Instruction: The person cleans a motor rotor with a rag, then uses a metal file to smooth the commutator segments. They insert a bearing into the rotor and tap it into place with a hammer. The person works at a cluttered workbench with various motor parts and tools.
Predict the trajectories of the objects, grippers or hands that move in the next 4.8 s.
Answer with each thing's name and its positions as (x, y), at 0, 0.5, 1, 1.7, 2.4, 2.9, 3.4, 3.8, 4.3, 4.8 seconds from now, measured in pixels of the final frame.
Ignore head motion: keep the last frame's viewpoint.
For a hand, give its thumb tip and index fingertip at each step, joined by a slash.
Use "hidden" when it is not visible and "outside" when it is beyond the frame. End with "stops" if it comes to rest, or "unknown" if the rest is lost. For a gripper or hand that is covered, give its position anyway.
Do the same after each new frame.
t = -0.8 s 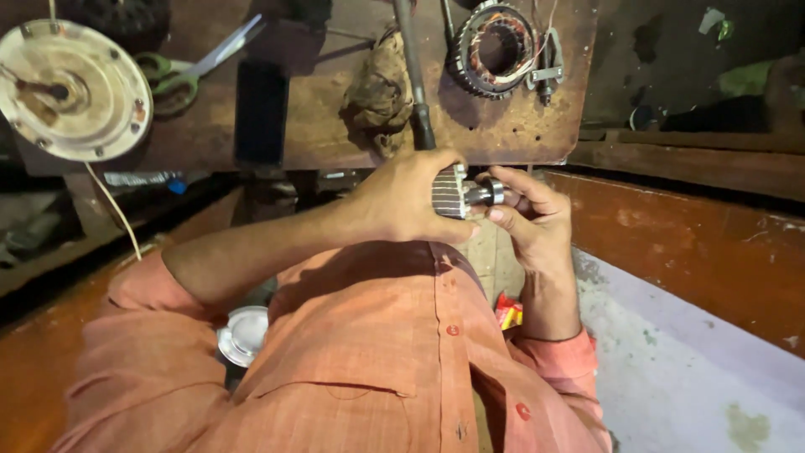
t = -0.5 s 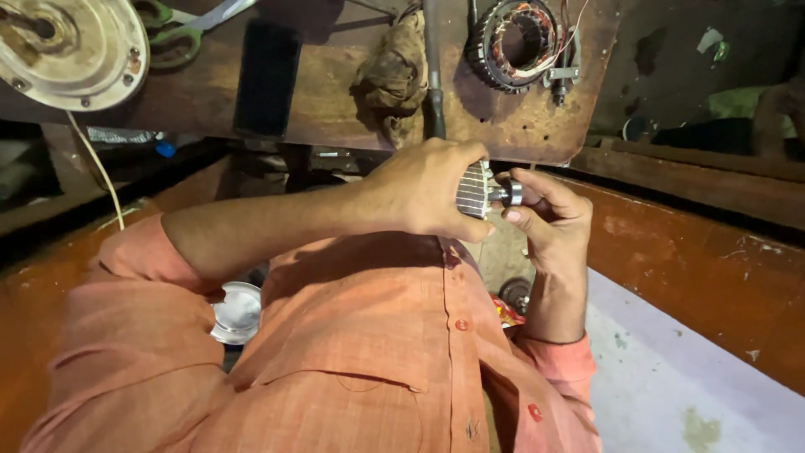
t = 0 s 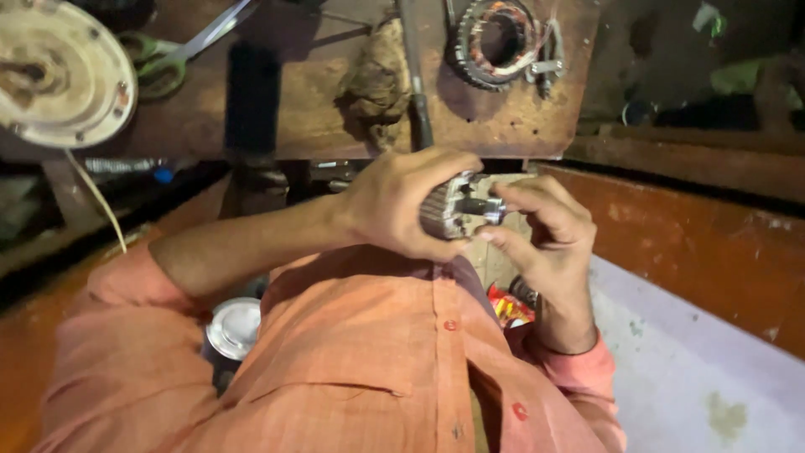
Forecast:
metal motor rotor with shaft and bearing: (450, 208) (454, 232) (452, 216) (371, 187) (195, 253) (310, 317) (360, 328) (393, 318) (428, 296) (455, 306)
left hand: (463, 245)/(473, 160) (471, 261)/(488, 183) (452, 247)/(465, 175) (385, 222)/(384, 154) (128, 258)/(222, 220) (275, 334)/(314, 283) (339, 348)/(357, 301) (373, 331)/(395, 292) (412, 313)/(434, 275) (437, 328)/(460, 287)
right hand: (480, 239)/(498, 197) (438, 242)/(491, 75) (462, 243)/(508, 149) (473, 157)/(475, 140) (352, 185)/(346, 169) (367, 192)/(365, 188) (375, 153)/(379, 144) (381, 72)/(395, 64) (390, 82)/(399, 71) (385, 80)/(391, 69)

